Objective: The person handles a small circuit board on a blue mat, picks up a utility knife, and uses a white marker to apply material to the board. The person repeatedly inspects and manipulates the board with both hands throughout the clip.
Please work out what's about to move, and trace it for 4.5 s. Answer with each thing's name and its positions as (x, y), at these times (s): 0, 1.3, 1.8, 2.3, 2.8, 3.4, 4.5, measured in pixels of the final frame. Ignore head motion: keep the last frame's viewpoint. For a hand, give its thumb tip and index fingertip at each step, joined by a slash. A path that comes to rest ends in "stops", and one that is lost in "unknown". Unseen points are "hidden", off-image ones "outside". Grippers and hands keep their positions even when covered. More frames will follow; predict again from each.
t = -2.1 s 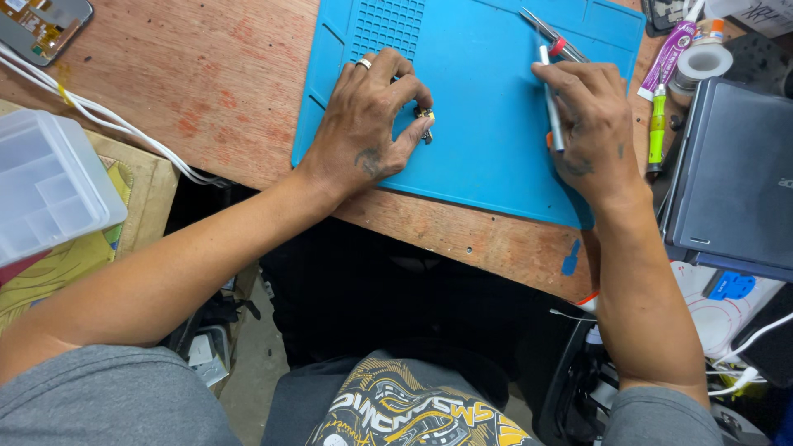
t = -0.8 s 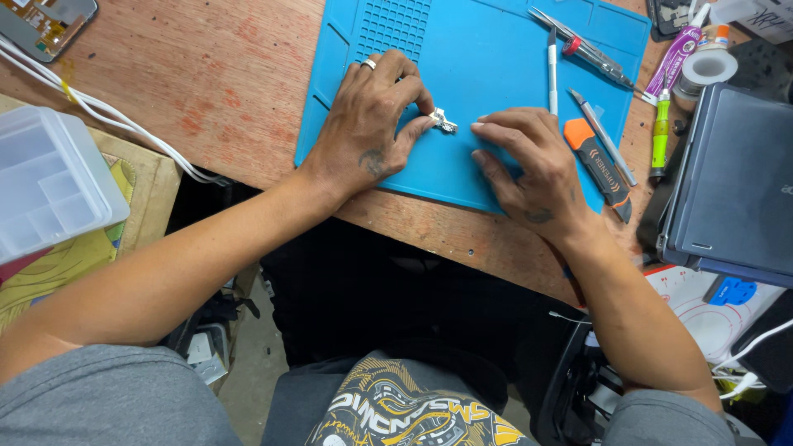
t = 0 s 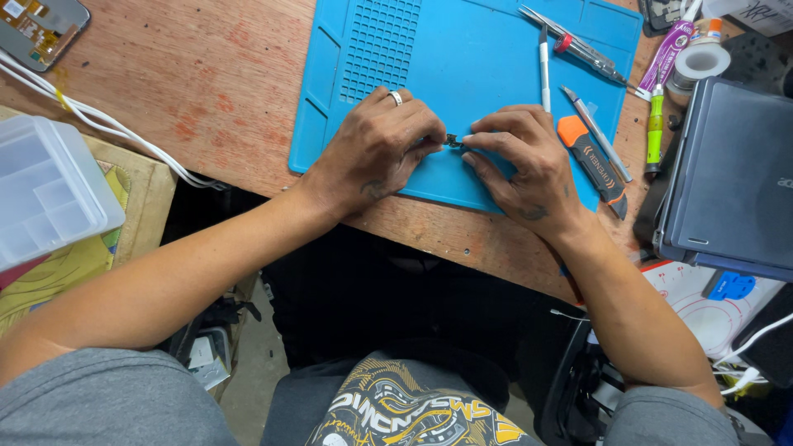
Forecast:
left hand: (436, 145)/(433, 144) (436, 137)/(435, 128) (435, 140)/(435, 128) (434, 139)/(434, 129) (433, 136)/(437, 129) (432, 136)/(441, 127) (436, 144)/(438, 120)

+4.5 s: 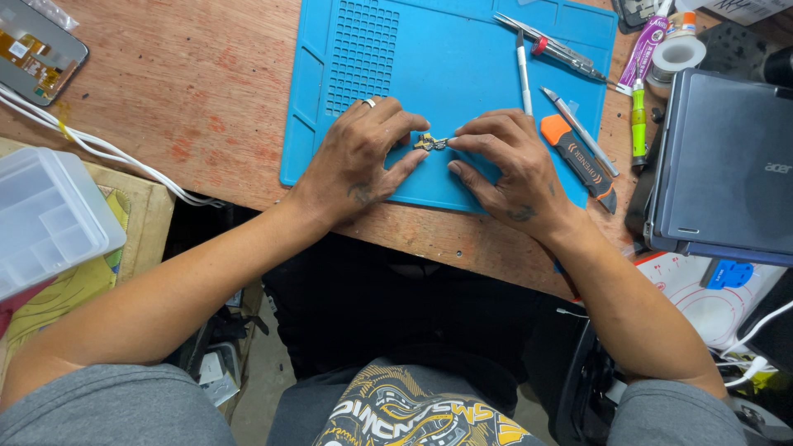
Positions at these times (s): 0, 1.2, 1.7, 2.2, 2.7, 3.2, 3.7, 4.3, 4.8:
left hand: (422, 155)/(421, 132) (419, 153)/(414, 147) (421, 153)/(421, 132) (422, 154)/(417, 138) (420, 153)/(416, 140) stops

